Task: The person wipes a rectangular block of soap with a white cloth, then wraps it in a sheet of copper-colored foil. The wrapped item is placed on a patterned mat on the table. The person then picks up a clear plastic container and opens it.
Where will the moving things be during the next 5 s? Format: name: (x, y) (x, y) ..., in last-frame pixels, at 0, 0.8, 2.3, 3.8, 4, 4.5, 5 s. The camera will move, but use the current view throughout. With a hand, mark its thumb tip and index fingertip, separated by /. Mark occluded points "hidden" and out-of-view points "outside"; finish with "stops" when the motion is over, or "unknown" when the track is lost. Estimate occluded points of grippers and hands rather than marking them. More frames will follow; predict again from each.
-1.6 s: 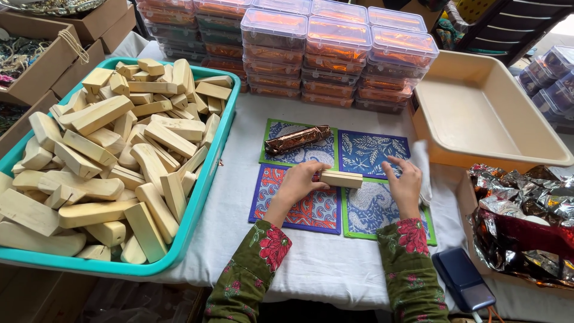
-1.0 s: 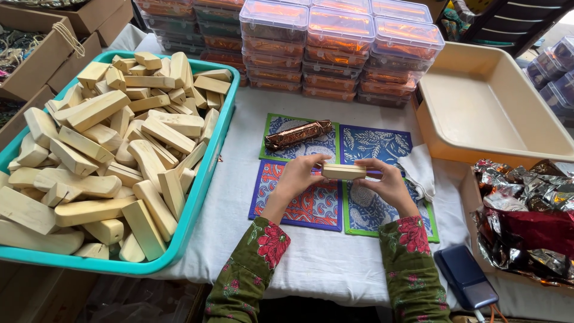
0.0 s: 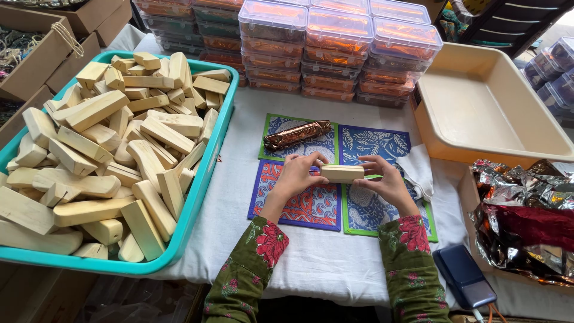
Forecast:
left hand: (327, 183)/(325, 163) (330, 183)/(324, 152) (331, 192)/(329, 166) (333, 178)/(326, 154) (337, 180)/(331, 156) (336, 167)/(329, 151) (332, 158)/(327, 150)
right hand: (355, 185)/(356, 162) (370, 164)/(369, 153) (349, 192)/(349, 171) (346, 193)/(347, 167) (346, 184)/(346, 165) (431, 147)/(436, 139) outside

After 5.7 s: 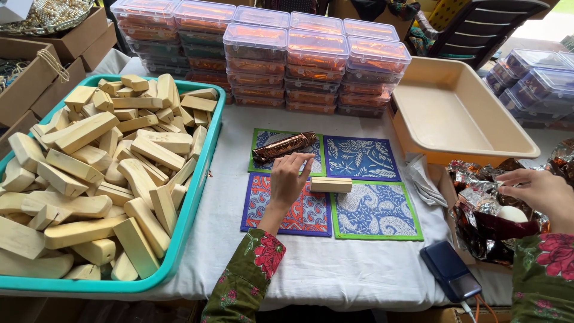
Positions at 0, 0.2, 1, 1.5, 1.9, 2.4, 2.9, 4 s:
right hand: (499, 190)/(503, 181) (517, 186)/(519, 178) (511, 164)/(517, 155) (526, 156)/(528, 156) (526, 157)/(529, 156) (515, 176)/(516, 172) (514, 191)/(516, 177) (458, 128)/(471, 99)

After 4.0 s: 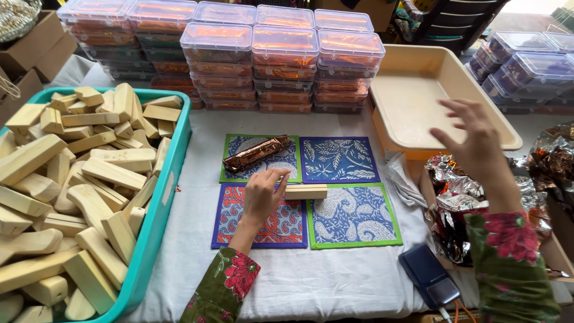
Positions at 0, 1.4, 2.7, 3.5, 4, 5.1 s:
pale rectangular soap block: (305, 192) (305, 192) (305, 192) (305, 192) hidden (338, 158)
copper and silver foil sheet: hidden (485, 160) (544, 126) (318, 56) (286, 156) (286, 154)
left hand: (287, 176)/(286, 172) (367, 198)/(366, 185) (478, 247)/(494, 206) (314, 167)/(320, 160) (301, 187)/(302, 165) (303, 203)/(305, 197)
right hand: (429, 133)/(441, 101) (490, 159)/(492, 155) outside (349, 115)/(352, 112) (300, 188)/(301, 177) (332, 169)/(344, 153)

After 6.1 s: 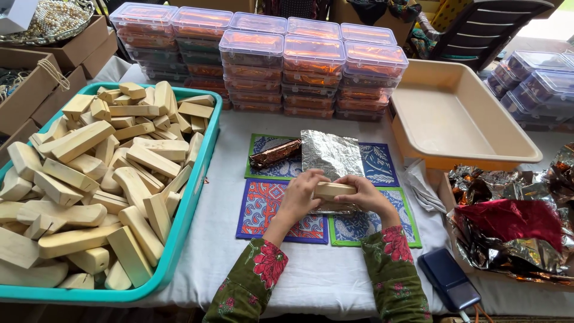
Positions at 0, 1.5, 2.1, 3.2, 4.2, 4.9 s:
copper and silver foil sheet: (332, 166) (334, 167) (338, 163) (331, 170) (329, 176) (329, 180)
left hand: (320, 200)/(324, 177) (326, 203)/(323, 180) (329, 205)/(331, 186) (334, 205)/(330, 192) (331, 192)/(331, 184) (330, 208)/(326, 181)

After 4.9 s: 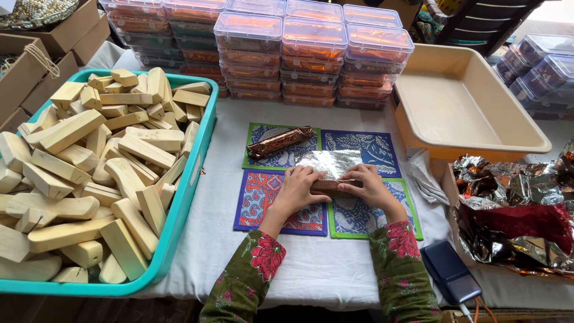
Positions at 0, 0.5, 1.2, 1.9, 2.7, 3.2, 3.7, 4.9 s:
copper and silver foil sheet: (329, 172) (331, 175) (332, 177) (334, 183) (335, 189) (338, 168) (341, 164) (340, 186)
left hand: (330, 201)/(326, 173) (330, 198)/(317, 182) (329, 198)/(321, 175) (329, 187)/(317, 184) (334, 190)/(326, 180) (330, 187)/(322, 171) (333, 176)/(341, 172) (332, 190)/(331, 182)
right hand: (340, 189)/(341, 180) (341, 186)/(342, 180) (340, 197)/(342, 180) (344, 182)/(347, 183) (341, 181)/(346, 180) (378, 156)/(379, 143) (353, 166)/(341, 161) (337, 192)/(344, 167)

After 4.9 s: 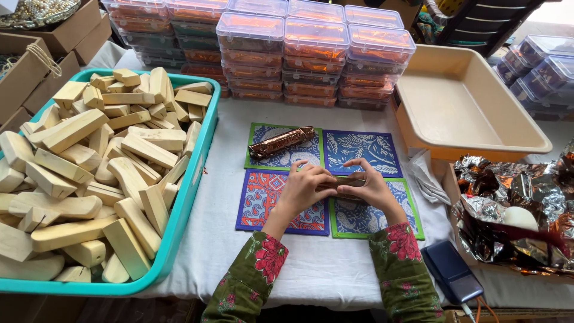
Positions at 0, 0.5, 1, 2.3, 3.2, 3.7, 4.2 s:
copper and silver foil sheet: (342, 185) (335, 184) (333, 184) (290, 148) (291, 145) stops
left hand: (333, 189)/(332, 180) (327, 195)/(328, 176) (325, 198)/(326, 174) (283, 153)/(251, 146) (283, 150)/(277, 143) stops
right hand: (339, 190)/(345, 166) (340, 195)/(337, 175) (340, 197)/(336, 174) (300, 148)/(319, 127) (314, 138)/(317, 129) (324, 139)/(324, 132) (318, 144)/(315, 134)

